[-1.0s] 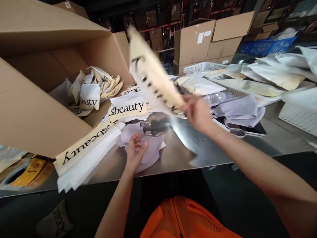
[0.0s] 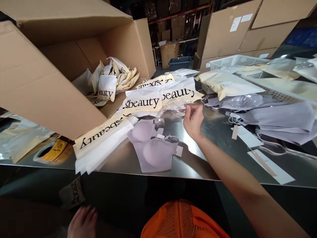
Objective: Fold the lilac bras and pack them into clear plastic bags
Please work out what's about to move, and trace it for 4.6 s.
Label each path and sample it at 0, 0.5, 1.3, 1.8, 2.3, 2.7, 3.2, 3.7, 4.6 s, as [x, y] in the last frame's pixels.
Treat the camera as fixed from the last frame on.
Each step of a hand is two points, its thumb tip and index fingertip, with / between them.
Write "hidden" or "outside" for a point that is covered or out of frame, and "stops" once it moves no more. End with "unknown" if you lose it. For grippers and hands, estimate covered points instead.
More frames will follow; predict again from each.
lilac bra: [151, 145] [151, 145] [151, 145] [153, 144] [154, 142] [180, 97] [170, 147] [173, 154] [175, 162]
clear plastic cup insert: [178, 110] [114, 189] hidden hidden hidden hidden hidden hidden hidden
right hand: [186, 107]/[186, 105] [148, 192]/[137, 190] [165, 174]/[159, 160] [175, 175]/[172, 175] [195, 196]/[191, 194] [199, 185]/[172, 179] [210, 146]/[215, 140] [219, 171]/[215, 163] [224, 172]/[217, 169]

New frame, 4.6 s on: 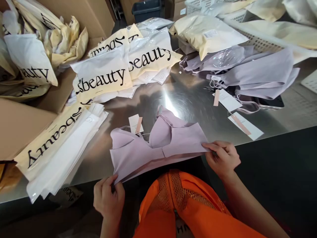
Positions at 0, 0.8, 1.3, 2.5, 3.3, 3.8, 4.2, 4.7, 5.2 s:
lilac bra: [159, 147] [158, 144] [157, 151] [140, 91] [169, 141] [167, 139] [166, 140] [166, 139] [164, 136]
left hand: [113, 179]/[116, 175] [107, 173]/[118, 168] [115, 173]/[114, 163] unknown
right hand: [209, 145]/[202, 144] [209, 136]/[197, 140] [209, 138]/[198, 135] [258, 16]/[242, 12] [219, 157]/[208, 157] [169, 157]/[164, 147] [159, 137]/[161, 140] [151, 122]/[153, 124] [168, 153]/[168, 155]

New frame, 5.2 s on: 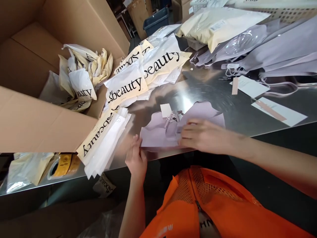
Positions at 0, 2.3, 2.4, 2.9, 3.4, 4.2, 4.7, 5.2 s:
lilac bra: [179, 128] [221, 131] [223, 132] [214, 156] [214, 145] [193, 150] [182, 141] [181, 132]
cream and clear 'beauty' plastic bag: [103, 140] [146, 142] [151, 143] [157, 139] [157, 141] [188, 113] [179, 116] [176, 116]
left hand: [138, 148]/[141, 138] [159, 127]/[162, 120] [169, 127]/[170, 118] [173, 119]/[178, 110] [178, 120]/[182, 115] [161, 144]/[164, 131] [159, 149]/[162, 133] [167, 145]/[164, 131]
right hand: [183, 140]/[184, 143] [217, 129]/[213, 130] [223, 136]/[217, 133] [208, 163]/[199, 154] [221, 163]/[213, 153] [195, 125]/[193, 125] [181, 104]/[175, 107] unknown

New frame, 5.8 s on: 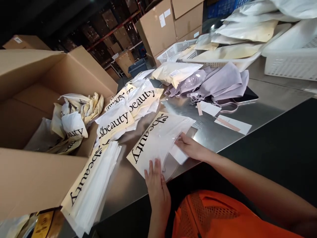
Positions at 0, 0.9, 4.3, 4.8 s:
lilac bra: [162, 145] [155, 152] hidden hidden
cream and clear 'beauty' plastic bag: [159, 142] [153, 145] hidden hidden
left hand: [160, 176]/[159, 160] [126, 186]/[133, 190] unknown
right hand: [172, 141]/[172, 142] [192, 135]/[194, 145] unknown

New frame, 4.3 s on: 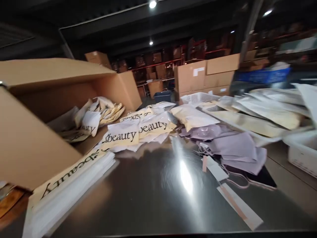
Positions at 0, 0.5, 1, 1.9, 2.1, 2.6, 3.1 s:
cream and clear 'beauty' plastic bag: [121, 136] [118, 138] [111, 133] [142, 195] [141, 194] [148, 195] [149, 196]
lilac bra: hidden hidden [114, 144] [142, 203] [142, 203] [150, 202] [155, 203]

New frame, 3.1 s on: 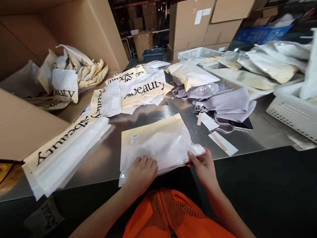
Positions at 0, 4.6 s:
cream and clear 'beauty' plastic bag: [156, 147] [158, 140]
lilac bra: [161, 151] [166, 135]
left hand: [154, 166]/[154, 166] [141, 123]/[140, 121]
right hand: [188, 151]/[195, 149] [156, 169]/[152, 151]

